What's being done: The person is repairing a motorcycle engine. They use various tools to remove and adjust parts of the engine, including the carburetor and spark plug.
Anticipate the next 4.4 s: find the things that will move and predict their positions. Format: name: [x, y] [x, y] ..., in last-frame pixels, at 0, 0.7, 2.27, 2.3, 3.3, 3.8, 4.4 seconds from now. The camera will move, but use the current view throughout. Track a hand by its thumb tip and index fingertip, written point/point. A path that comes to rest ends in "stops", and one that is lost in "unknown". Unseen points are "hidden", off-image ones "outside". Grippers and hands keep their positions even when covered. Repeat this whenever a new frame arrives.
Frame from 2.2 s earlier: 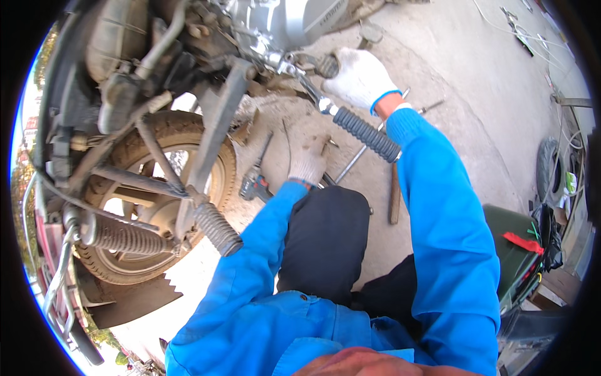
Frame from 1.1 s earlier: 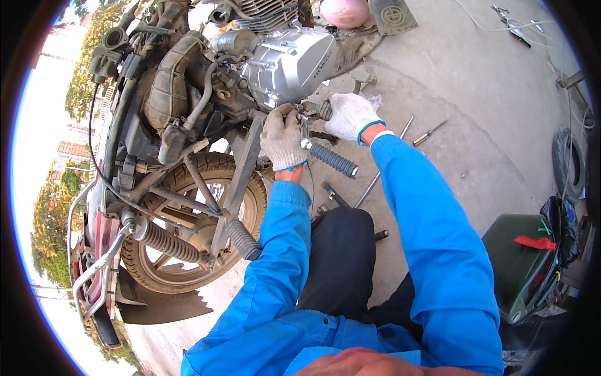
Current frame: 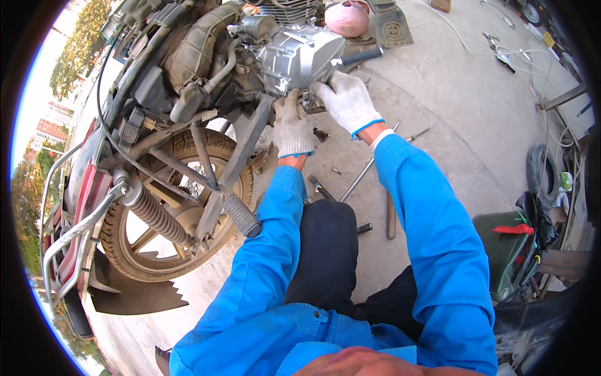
chrome kick-start lever with black rubber grip: [338, 62] [329, 118] stops
left hand: [300, 105]/[296, 92] [305, 105]/[300, 93] [309, 93]/[298, 95] [310, 93]/[299, 96] [304, 128]/[301, 119] [310, 124]/[310, 113] [304, 124]/[307, 112]
right hand: [320, 101]/[318, 96] [312, 112]/[316, 112] [328, 124]/[333, 110] [333, 126]/[339, 113] [351, 218]/[349, 215] [339, 233]/[339, 225] [321, 244]/[324, 233]

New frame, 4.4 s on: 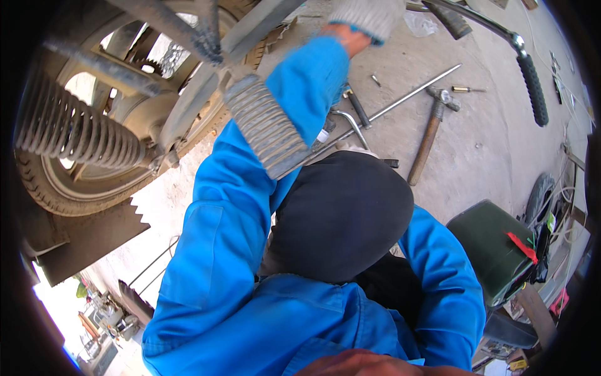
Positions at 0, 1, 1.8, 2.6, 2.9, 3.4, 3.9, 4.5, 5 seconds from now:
blue cordless impact wrench: [325, 130] [325, 130] [349, 93] [473, 122] [579, 130] hidden hidden hidden hidden
left hand: [365, 9]/outside [291, 129]/[301, 114] [372, 139]/[376, 130] [292, 141]/[299, 127] [273, 176]/[265, 175] [339, 139]/[322, 136] [343, 147]/[323, 140] [333, 151]/[321, 146] [340, 154]/[321, 145]
right hand: [330, 164]/[335, 151] [353, 164]/[357, 158] [352, 100]/[356, 112] [464, 108]/[460, 115] [563, 112]/[559, 102] [538, 29]/[538, 22] unknown

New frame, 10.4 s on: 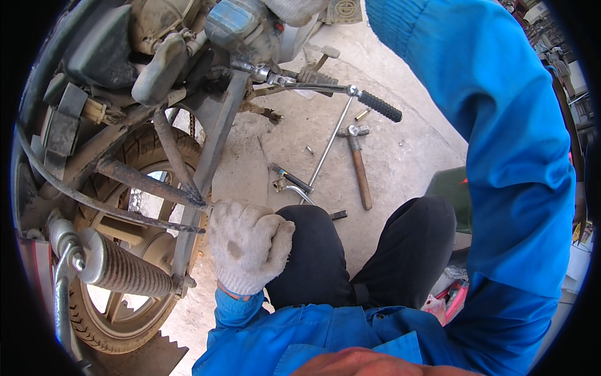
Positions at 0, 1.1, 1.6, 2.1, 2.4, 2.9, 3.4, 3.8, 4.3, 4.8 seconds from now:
chrome kick-start lever with black rubber grip: [352, 90] [352, 90] [352, 90] [352, 90] [352, 90] [311, 149] [315, 141] [354, 82] stops
blue cordless impact wrench: hidden [363, 6] [394, 89] [370, 119] [378, 120] stops
left hand: [287, 225]/[280, 227] [274, 218]/[272, 221] [275, 218]/[266, 224] [276, 223]/[263, 227] [277, 227]/[262, 233] [266, 235]/[267, 233] [323, 246]/[318, 233] outside outside outside

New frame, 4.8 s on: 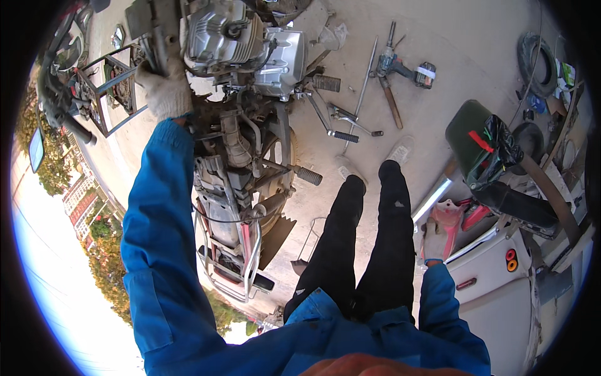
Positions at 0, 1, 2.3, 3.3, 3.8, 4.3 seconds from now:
left hand: [174, 54]/[141, 66] [181, 51]/[146, 65] [189, 55]/[156, 63] [188, 53]/[159, 63] [186, 50]/[155, 58] [198, 45]/[166, 51]
right hand: [430, 218]/[425, 224] [448, 227]/[440, 235] [464, 240]/[454, 247] [379, 118]/[390, 113] [364, 118]/[375, 105] [396, 127]/[409, 130]

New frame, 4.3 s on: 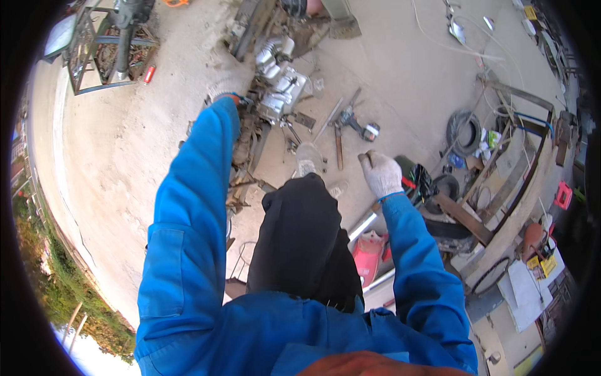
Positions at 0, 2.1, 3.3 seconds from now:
right hand: [361, 155]/[367, 160] [387, 215]/[382, 219] [407, 241]/[403, 246]

